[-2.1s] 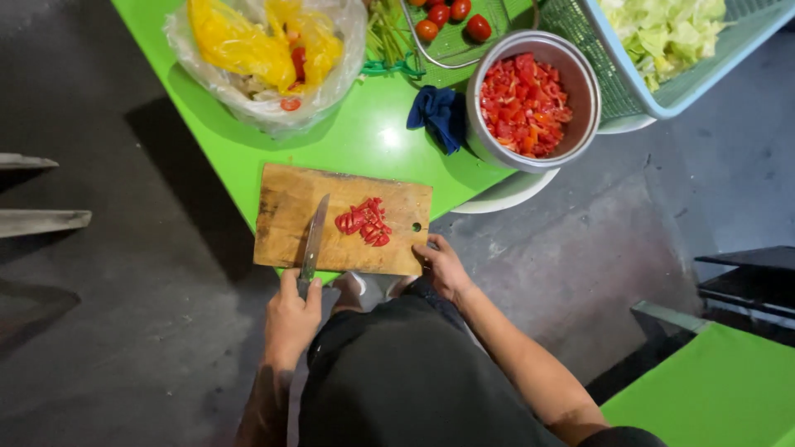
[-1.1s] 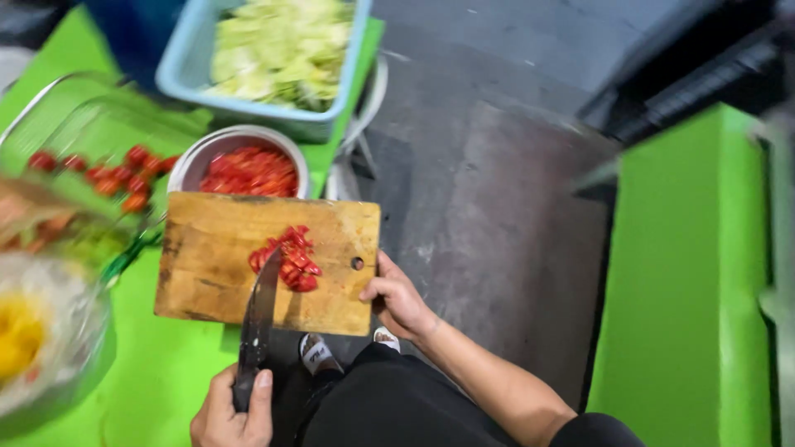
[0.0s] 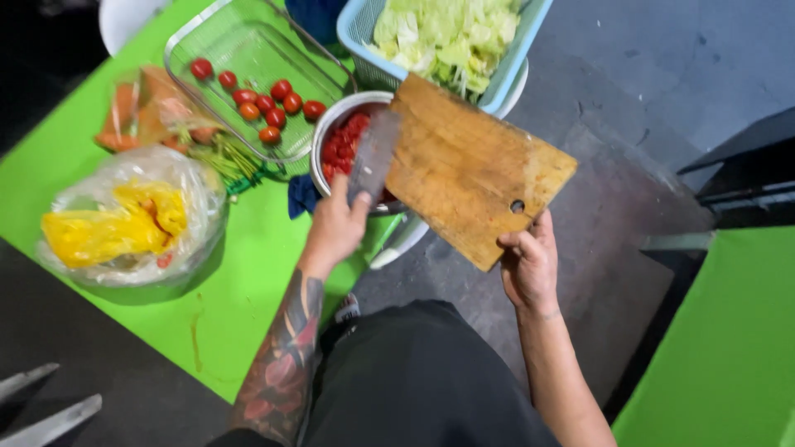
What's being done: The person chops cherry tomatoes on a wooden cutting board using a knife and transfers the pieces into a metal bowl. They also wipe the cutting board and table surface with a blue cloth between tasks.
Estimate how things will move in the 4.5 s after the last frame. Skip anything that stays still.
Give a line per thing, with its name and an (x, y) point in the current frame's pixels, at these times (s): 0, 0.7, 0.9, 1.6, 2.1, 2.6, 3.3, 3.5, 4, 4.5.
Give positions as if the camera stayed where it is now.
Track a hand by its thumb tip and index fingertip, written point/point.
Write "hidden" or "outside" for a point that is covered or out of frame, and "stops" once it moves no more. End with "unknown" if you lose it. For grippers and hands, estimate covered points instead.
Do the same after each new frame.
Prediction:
wooden cutting board: (475, 170) (480, 224) (411, 255) (256, 304) (232, 295) stops
black-handled cleaver knife: (370, 164) (294, 230) (249, 262) (228, 333) (219, 316) (211, 314) stops
blue cloth: (302, 196) (302, 196) (302, 196) (302, 196) (302, 196) (316, 226) (348, 221) (327, 276) (259, 392) (280, 328)
left hand: (368, 198)/(357, 186) (306, 271)/(294, 269) (276, 300)/(259, 301) (257, 359)/(230, 357) (287, 333)/(234, 328) (270, 321)/(222, 316) (363, 234)/(359, 220) (338, 290)/(335, 275) (277, 387)/(255, 395) (297, 339)/(289, 323)
right hand: (503, 237)/(523, 197) (539, 292)/(546, 244) (487, 296)/(475, 246) (317, 275)/(305, 257) (306, 239)/(294, 202) (336, 252)/(320, 243) (408, 256)/(401, 247) (388, 258)/(378, 249) (348, 289)/(321, 250) (350, 288)/(325, 250)

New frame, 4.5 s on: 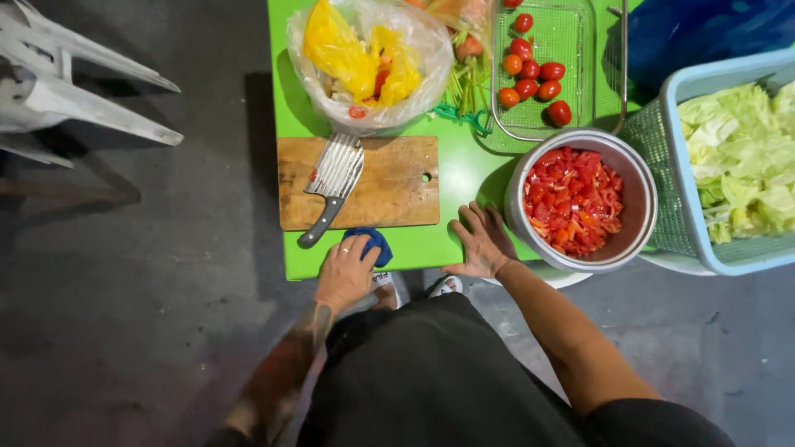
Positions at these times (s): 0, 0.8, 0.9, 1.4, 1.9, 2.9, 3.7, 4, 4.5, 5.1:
left hand: (371, 265)/(378, 249) (358, 278)/(359, 258) stops
right hand: (441, 272)/(452, 225) (443, 272)/(452, 221) (444, 271)/(450, 222) (445, 270)/(452, 219) (448, 247)/(452, 217) (451, 243)/(452, 218) (441, 269)/(452, 219) stops

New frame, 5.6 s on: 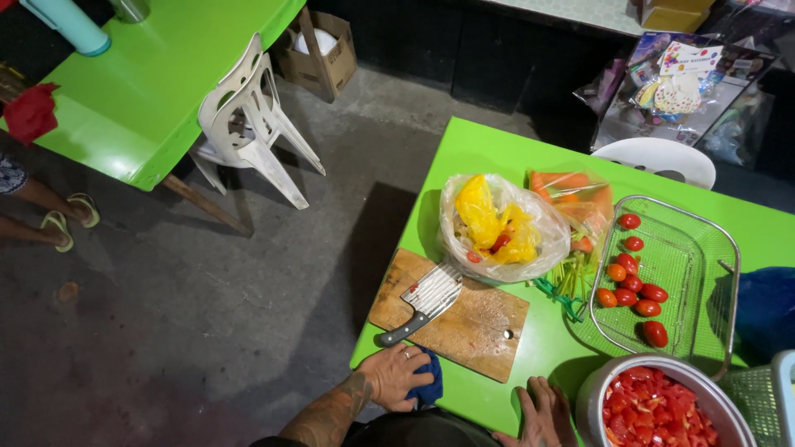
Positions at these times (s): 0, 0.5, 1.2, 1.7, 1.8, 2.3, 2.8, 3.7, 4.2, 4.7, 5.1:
left hand: (414, 403)/(428, 378) (415, 403)/(428, 378) (417, 401)/(430, 376) (416, 402)/(430, 378) (417, 399)/(430, 376) (415, 404)/(430, 376) (415, 401)/(430, 379) (416, 399)/(436, 376) (435, 399)/(437, 372) (466, 253)/(460, 261) (466, 239)/(463, 246)

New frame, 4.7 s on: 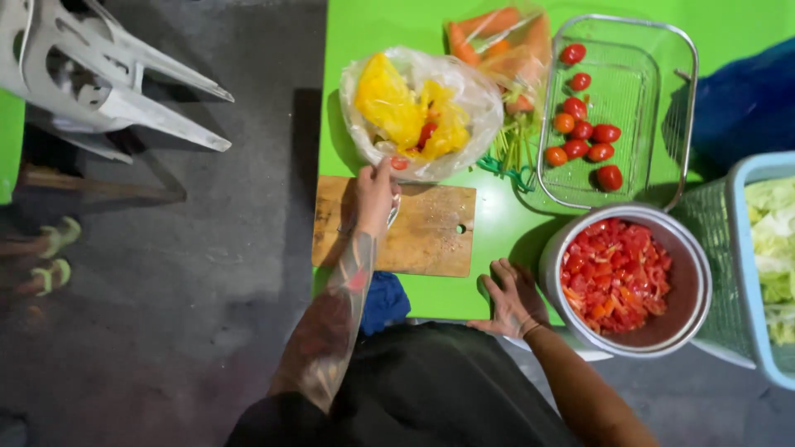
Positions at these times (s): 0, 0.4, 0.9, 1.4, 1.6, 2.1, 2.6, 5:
blue cloth: (384, 302) (384, 302) (384, 302) (385, 292) (409, 297) (506, 227) (500, 216) (500, 216)
left hand: (388, 162)/(387, 171) (376, 151)/(376, 159) (386, 246)/(378, 253) (387, 312)/(390, 289) (405, 315)/(407, 287) (485, 275)/(484, 244) (302, 288)/(287, 284) unknown
right hand: (468, 324)/(480, 279) (465, 328)/(477, 282) (468, 329)/(478, 280) (463, 326)/(478, 279) (463, 326)/(476, 280) (463, 326)/(476, 277) (465, 325)/(478, 279) (681, 306)/(696, 310)

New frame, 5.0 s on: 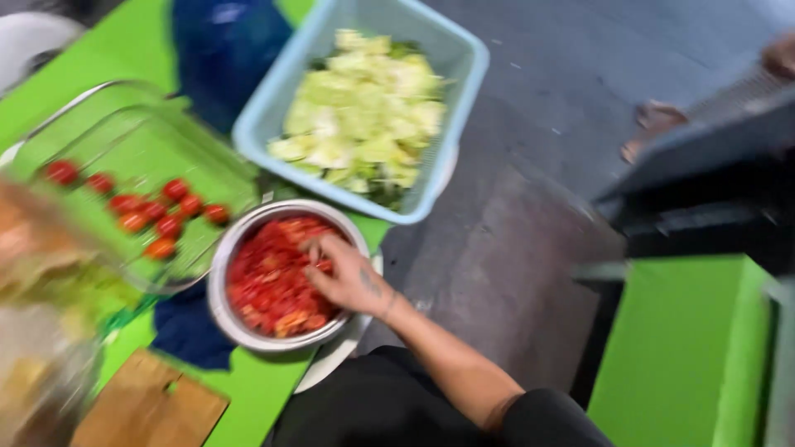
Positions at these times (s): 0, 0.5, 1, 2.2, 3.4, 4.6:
red cherry tomato: (99, 183) (99, 183) (99, 183) (114, 203) (192, 229) (160, 397)
right hand: (306, 271)/(314, 263) (375, 279)/(375, 274) (330, 298)/(326, 286) (106, 227)/(95, 212) (190, 257)/(171, 232) (152, 423)/(135, 408)

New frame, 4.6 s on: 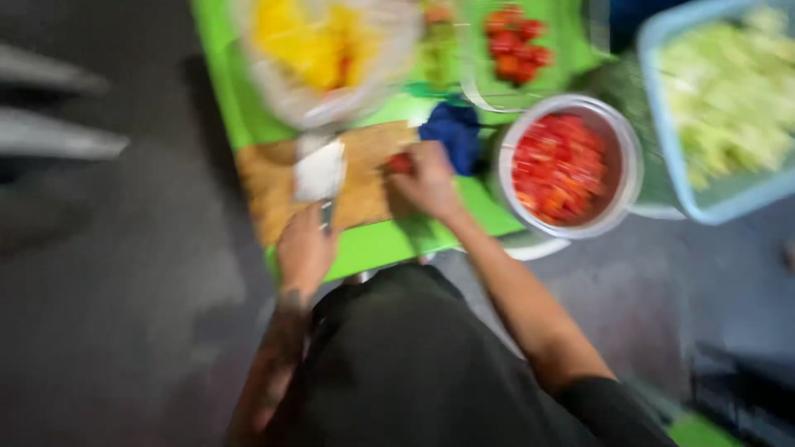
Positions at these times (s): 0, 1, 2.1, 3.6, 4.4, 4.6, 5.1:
black-handled cleaver knife: (322, 181) (322, 202) (352, 202) (347, 221) (317, 219) (317, 221) (349, 210)
red cherry tomato: (399, 164) (405, 173) (389, 171) (386, 173) (381, 181) stops
small red tomato trimming: hidden hidden hidden (372, 174) (358, 116) (316, 49) (316, 49)
left hand: (338, 232)/(317, 207) (324, 241)/(307, 226) (350, 241)/(337, 221) (342, 260)/(330, 239) (317, 262)/(303, 247) (313, 261)/(301, 250) (341, 253)/(331, 236)
right hand: (397, 175)/(402, 156) (393, 180)/(394, 167) (386, 179)/(392, 164) (394, 186)/(399, 165) (358, 123)/(366, 126) (359, 88)/(360, 56) (385, 188)/(388, 172)

